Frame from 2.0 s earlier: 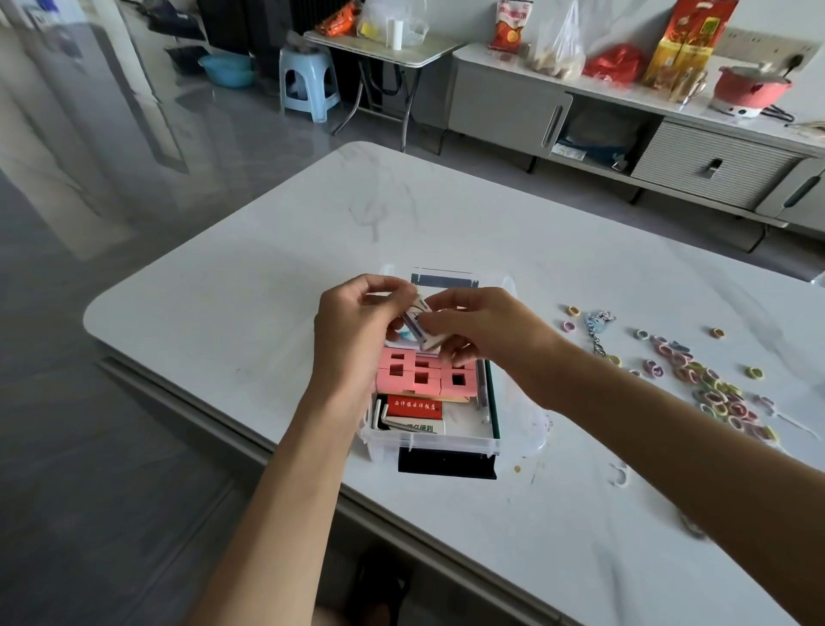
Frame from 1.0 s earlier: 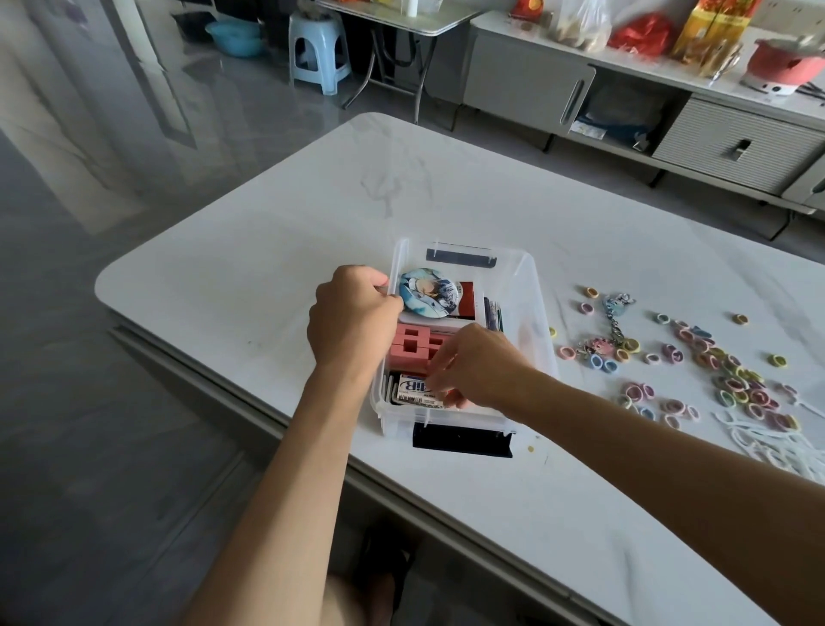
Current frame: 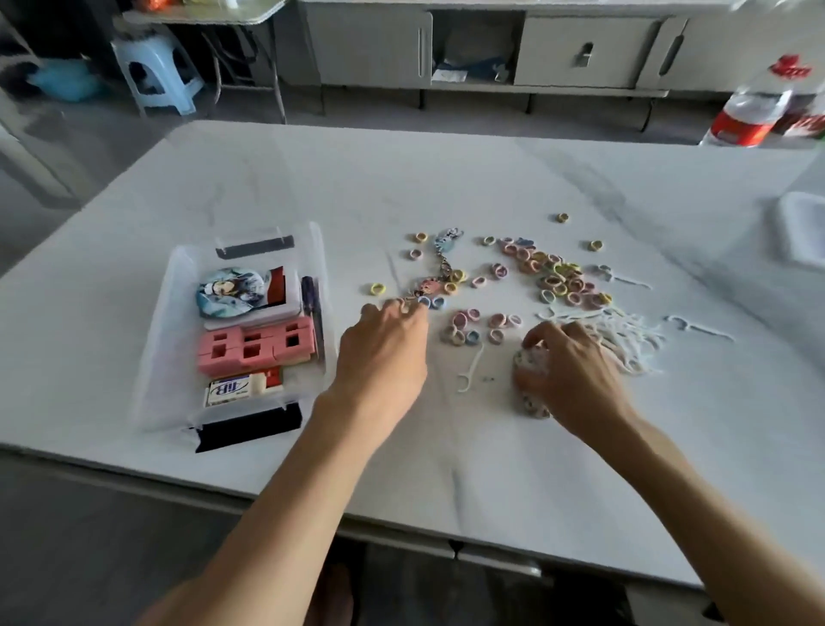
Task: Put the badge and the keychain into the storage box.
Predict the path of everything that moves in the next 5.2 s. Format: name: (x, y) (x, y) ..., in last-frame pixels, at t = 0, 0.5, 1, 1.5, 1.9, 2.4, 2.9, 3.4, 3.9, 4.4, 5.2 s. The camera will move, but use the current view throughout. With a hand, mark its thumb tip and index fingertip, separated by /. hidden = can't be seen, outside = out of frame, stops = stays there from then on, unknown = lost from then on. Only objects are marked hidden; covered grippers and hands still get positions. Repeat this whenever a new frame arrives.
round white floral badge: (531, 372) (540, 393) (507, 332) (450, 309) (254, 257) (259, 328) (264, 331) stops
pink rabbit badge: (382, 368) (420, 370) (469, 366) (349, 335) (227, 305) (145, 282) (158, 283) (168, 285) (206, 332) (204, 343) (206, 341)
left hand: (399, 337)/(418, 311) (420, 371)/(409, 356) (461, 358)/(485, 361) (444, 292)/(435, 324) (230, 241)/(248, 284) (141, 292)/(144, 273) (148, 285)/(145, 270) (158, 283)/(161, 275) (139, 305)/(150, 285) (150, 321)/(154, 286) (343, 284)/(334, 260)
right hand: (518, 374)/(524, 341) (527, 400)/(530, 370) (490, 348)/(492, 306) (418, 324)/(435, 280) (229, 280)/(241, 243) (256, 345)/(260, 298) (253, 353)/(270, 299) (158, 317)/(159, 268) (211, 359)/(212, 309) (210, 358)/(217, 331) (447, 264)/(462, 274)

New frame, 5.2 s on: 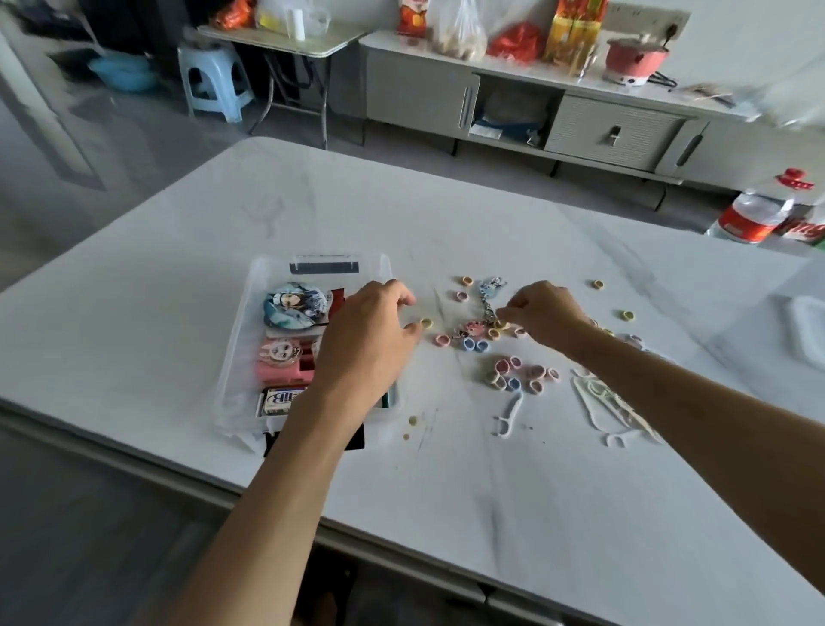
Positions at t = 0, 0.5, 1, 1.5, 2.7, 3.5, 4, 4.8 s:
clear plastic storage box: (309, 348) (309, 348) (309, 348) (309, 348) (319, 349) (318, 349) (313, 350) (342, 340)
keychain with blue and pink charms: (487, 306) (497, 304) (476, 288) (375, 274) (316, 386) (326, 402) (351, 420) (351, 420)
left hand: (417, 319)/(410, 295) (425, 308)/(422, 283) (503, 290)/(492, 255) (383, 268)/(396, 273) (252, 378)/(266, 362) (216, 336)/(215, 331) (210, 331)/(212, 325) (414, 315)/(406, 293)
right hand: (499, 313)/(511, 324) (499, 278)/(498, 280) (461, 236)/(455, 232) (382, 285)/(389, 297) (282, 411)/(286, 402) (291, 402)/(287, 405) (305, 391)/(292, 396) (608, 397)/(615, 377)

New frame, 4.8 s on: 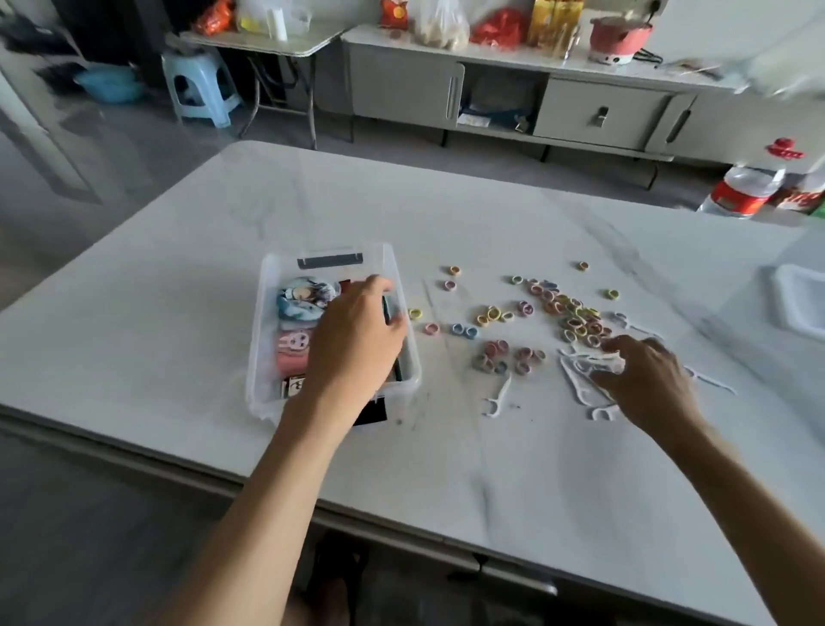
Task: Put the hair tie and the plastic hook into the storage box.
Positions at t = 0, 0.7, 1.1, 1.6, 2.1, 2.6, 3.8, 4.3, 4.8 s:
clear plastic storage box: (333, 333) (428, 348) (425, 351) (414, 350) (413, 349) (410, 353) (347, 341) (336, 340) (339, 341)
small bunch of white plastic hooks: (598, 363) (602, 370) (598, 365) (577, 327) (582, 329) hidden (355, 306) stops
yellow and pale pink hair ties: (492, 315) (492, 315) (492, 315) (492, 315) (492, 315) hidden (484, 296) (374, 377) (355, 365)
left hand: (398, 305)/(391, 284) (501, 339)/(492, 314) (373, 301)/(342, 273) (331, 309)/(324, 291) (333, 310)/(320, 287) (328, 309)/(320, 289) (269, 314)/(271, 313) (261, 314)/(264, 308) (262, 314)/(267, 307)
right hand: (592, 373)/(599, 353) (605, 391)/(606, 384) (592, 372)/(600, 363) (564, 341)/(567, 345) (580, 336)/(590, 358) (446, 282)/(438, 292) (472, 303)/(466, 299) (369, 359)/(355, 345) (472, 362)/(468, 347)

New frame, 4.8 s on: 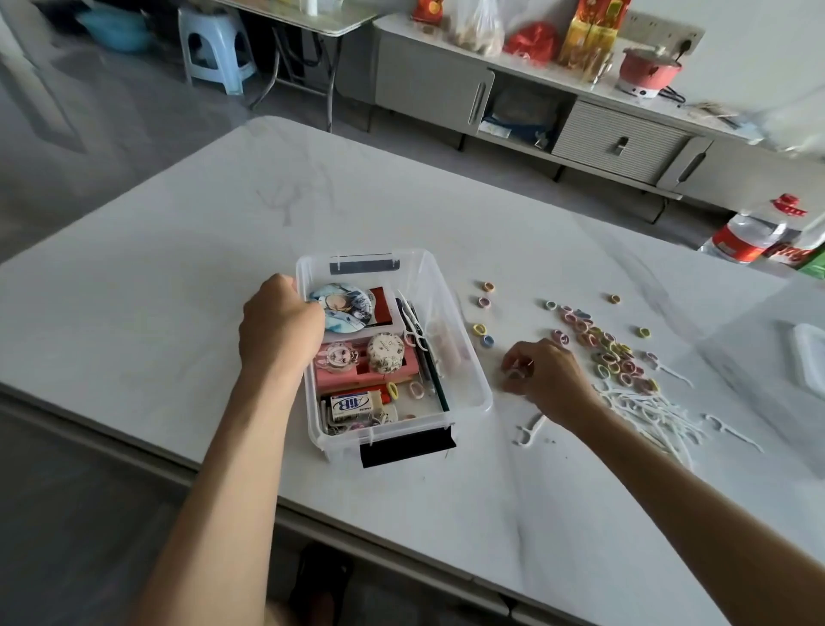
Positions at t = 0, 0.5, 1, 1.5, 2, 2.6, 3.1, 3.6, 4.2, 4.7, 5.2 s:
clear plastic storage box: (387, 356) (390, 356) (378, 351) (375, 349) (382, 348) (383, 348) (382, 347) (392, 347) (444, 353) stops
bunch of pink hair ties: (516, 372) (485, 302) (405, 393) (405, 393) (405, 393) (405, 393) hidden hidden hidden hidden hidden
bunch of orange, pink and blue hair ties: (486, 294) (485, 294) (483, 294) (482, 294) (482, 341) (463, 291) (419, 400) (419, 400) hidden hidden hidden
blue and pink hair ties: (546, 391) (546, 391) (546, 391) (546, 391) (546, 391) (546, 391) (546, 391) (546, 391) (556, 380) (581, 333) (483, 396)
left hand: (297, 313)/(302, 306) (298, 309)/(302, 295) (284, 297)/(281, 284) (282, 296)/(276, 285) (315, 285)/(287, 283) (319, 285)/(293, 285) (290, 309)/(295, 292) (301, 308)/(303, 299) (383, 294)/(366, 307) (376, 297)/(361, 287) (361, 303)/(356, 289)
right hand: (505, 388)/(502, 372) (455, 327)/(453, 322) (467, 288)/(452, 276) (477, 303)/(474, 295) (479, 343)/(475, 346) (458, 301)/(449, 296) (451, 316)/(434, 307) (522, 349)/(517, 351) (540, 388)/(538, 382) (569, 333)/(562, 332) (478, 387)/(454, 366)

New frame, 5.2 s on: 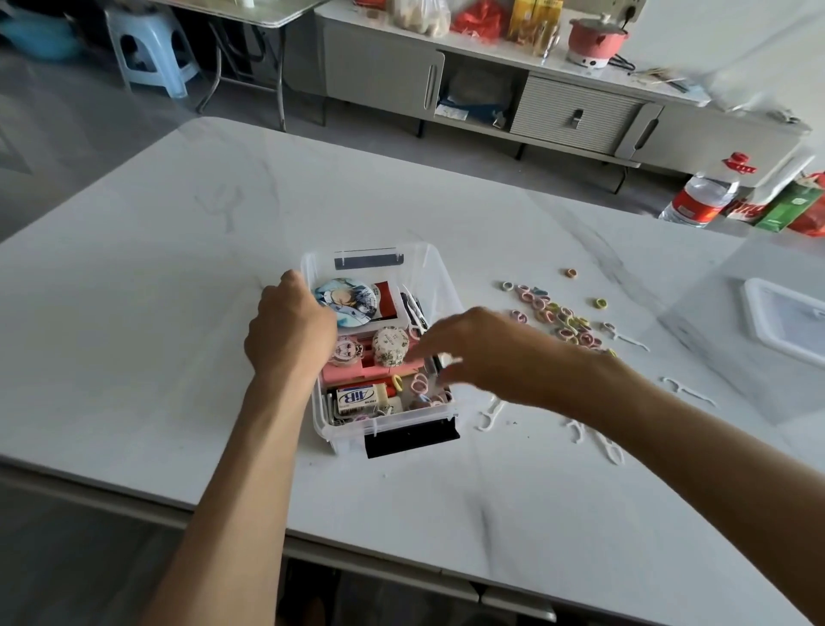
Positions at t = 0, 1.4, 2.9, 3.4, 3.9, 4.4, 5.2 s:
clear plastic storage box: (392, 347) (407, 346) (408, 345) (409, 345) (409, 345) (408, 345) (423, 344)
bunch of pastel hair ties: (538, 299) hidden (536, 294) (477, 312) (440, 384) (440, 384) hidden
green and pink hair ties: (514, 287) (514, 287) (514, 287) (512, 286) (509, 285) (507, 284) (453, 381)
left hand: (302, 305)/(298, 290) (316, 295)/(312, 288) (325, 297)/(313, 287) (323, 298)/(312, 288) (325, 300)/(314, 291) (324, 297)/(315, 289) (338, 300)/(327, 290)
right hand: (427, 379)/(401, 360) (523, 306)/(516, 310) (537, 309)/(528, 302) (469, 316)/(467, 309) (465, 296)/(445, 293) (502, 293)/(497, 291) (495, 319)/(475, 314)

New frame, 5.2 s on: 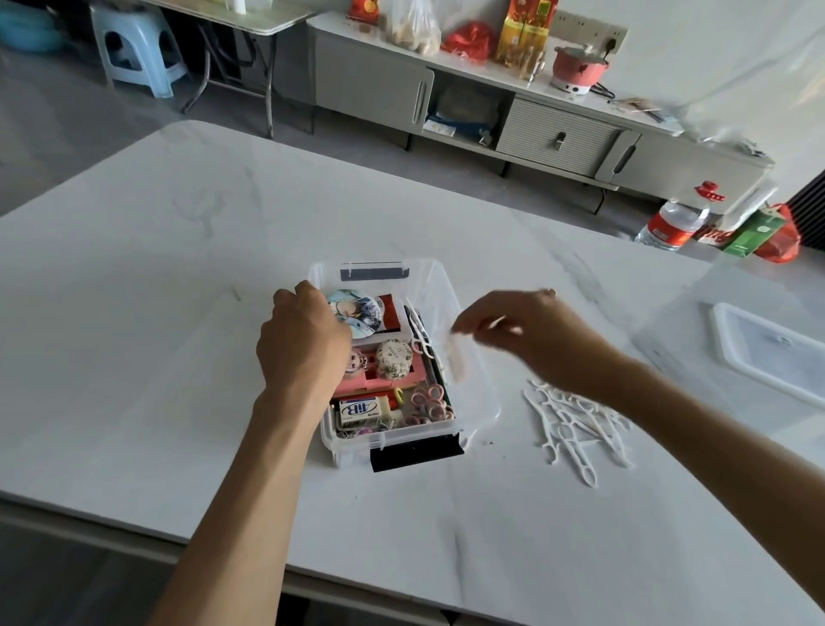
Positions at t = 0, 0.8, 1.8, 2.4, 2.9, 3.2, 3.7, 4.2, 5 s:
bunch of yellow and pink hair ties: hidden (533, 314) (422, 393) (422, 393) (422, 393) hidden hidden hidden hidden
bunch of yellow and pink hair ties: hidden (560, 370) (555, 360) (523, 320) (431, 403) (431, 403) (431, 403) (431, 403) hidden
grey hair tie: hidden hidden (518, 386) (518, 386) (518, 386) (518, 386) (518, 386) (517, 383) (435, 404)
right hand: (473, 339)/(454, 334) (534, 316)/(530, 311) (538, 370)/(546, 354) (515, 315)/(515, 312) (460, 314)/(439, 315) (509, 352)/(507, 339) (534, 356)/(530, 349) (515, 386)/(514, 386) (508, 322)/(497, 309)

